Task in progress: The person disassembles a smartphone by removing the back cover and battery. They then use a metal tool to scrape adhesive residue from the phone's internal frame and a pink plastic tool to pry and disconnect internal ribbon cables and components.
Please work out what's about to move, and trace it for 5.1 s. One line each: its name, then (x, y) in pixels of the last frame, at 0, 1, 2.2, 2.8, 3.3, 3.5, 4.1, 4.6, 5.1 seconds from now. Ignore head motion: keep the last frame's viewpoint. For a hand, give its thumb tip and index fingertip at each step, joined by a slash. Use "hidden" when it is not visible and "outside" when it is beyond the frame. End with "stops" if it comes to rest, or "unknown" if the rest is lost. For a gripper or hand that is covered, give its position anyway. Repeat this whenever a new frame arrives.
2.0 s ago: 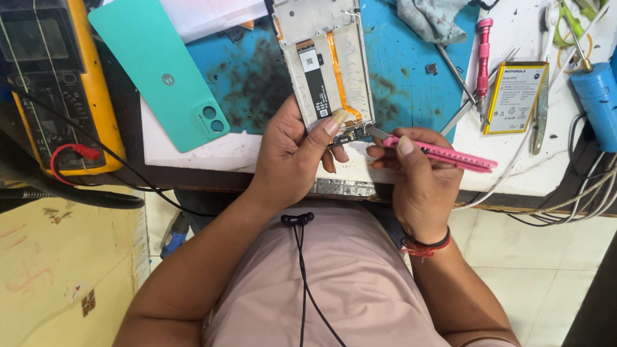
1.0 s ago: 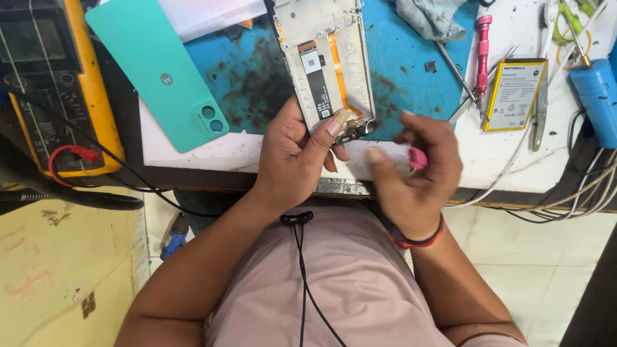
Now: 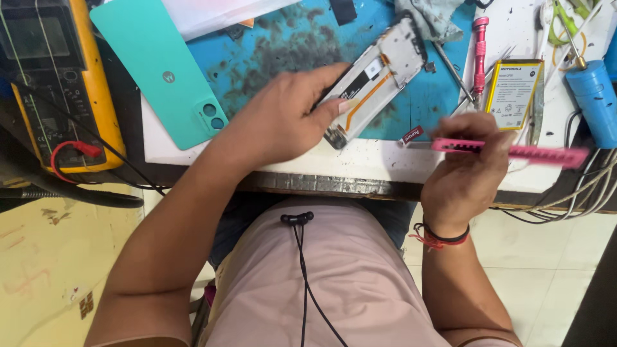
opened smartphone frame with orange ribbon cable: (376, 82) (371, 83) (376, 75) (376, 74) (376, 73) (375, 72) (374, 72) (374, 70) (393, 67)
pink utility knife: (503, 151) (398, 164) (415, 157) (412, 155) (441, 139) (348, 111) (369, 93) (393, 94) (390, 124)
small black circuit board: (335, 135) (326, 126) (329, 120) (327, 120) (326, 120) (326, 119) (337, 116) (353, 116) (354, 130)
left hand: (340, 98)/(350, 73) (333, 149)/(317, 86) (311, 117)/(313, 105) (305, 105)/(310, 100) (305, 99)/(309, 100) (311, 111)/(315, 94) (303, 119)/(319, 85) (314, 127)/(331, 74) (316, 196)/(300, 160)
right hand: (494, 131)/(450, 126) (353, 125)/(354, 109) (366, 132)/(372, 114) (367, 138)/(372, 122) (394, 132)/(388, 122) (347, 126)/(355, 116) (347, 119)/(368, 109) (367, 121)/(387, 110) (367, 137)/(386, 131)

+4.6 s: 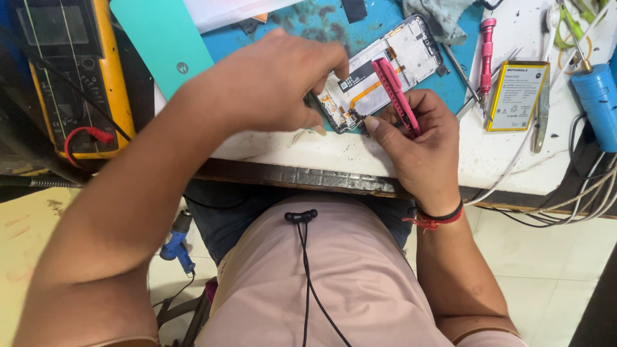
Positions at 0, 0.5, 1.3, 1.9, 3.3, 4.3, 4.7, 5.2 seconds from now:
opened smartphone frame with orange ribbon cable: (379, 73) (398, 71) (398, 71) (376, 77) (377, 77) (364, 87) (345, 96) (335, 102)
pink utility knife: (397, 97) (393, 126) (435, 93) (425, 81) hidden (497, 143) (385, 98) (533, 93)
small black circuit board: (357, 118) (358, 131) (325, 137) (336, 128) hidden hidden hidden hidden
left hand: (319, 127)/(337, 76) (325, 193)/(310, 157) (339, 164)/(329, 120) (347, 144)/(334, 104) (351, 148)/(328, 81) (350, 151)/(303, 99) (363, 192)/(321, 165) (355, 160)/(355, 95)
right hand: (371, 123)/(390, 112) (370, 138)/(390, 133) (429, 103)/(438, 82) (415, 96)/(433, 59) unknown

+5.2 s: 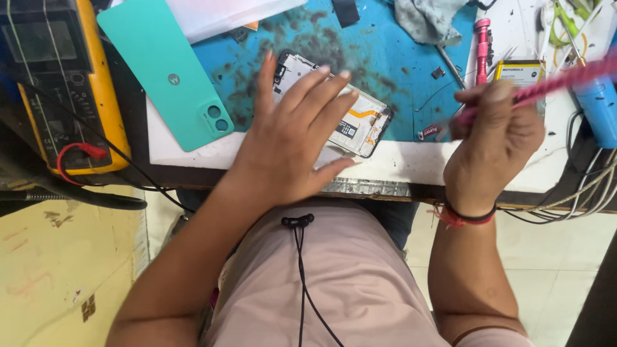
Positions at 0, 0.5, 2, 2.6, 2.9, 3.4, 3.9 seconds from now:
opened smartphone frame with orange ribbon cable: (330, 106) (333, 112) (336, 113) stops
pink utility knife: (530, 93) (469, 129) (441, 159) (433, 166) (458, 124) (472, 84) (407, 113)
right hand: (495, 89)/(462, 101) (418, 121)/(425, 104) (405, 137)/(400, 120) (410, 131)/(391, 118) (407, 113)/(407, 108) (419, 100)/(417, 90) (411, 114)/(394, 92)

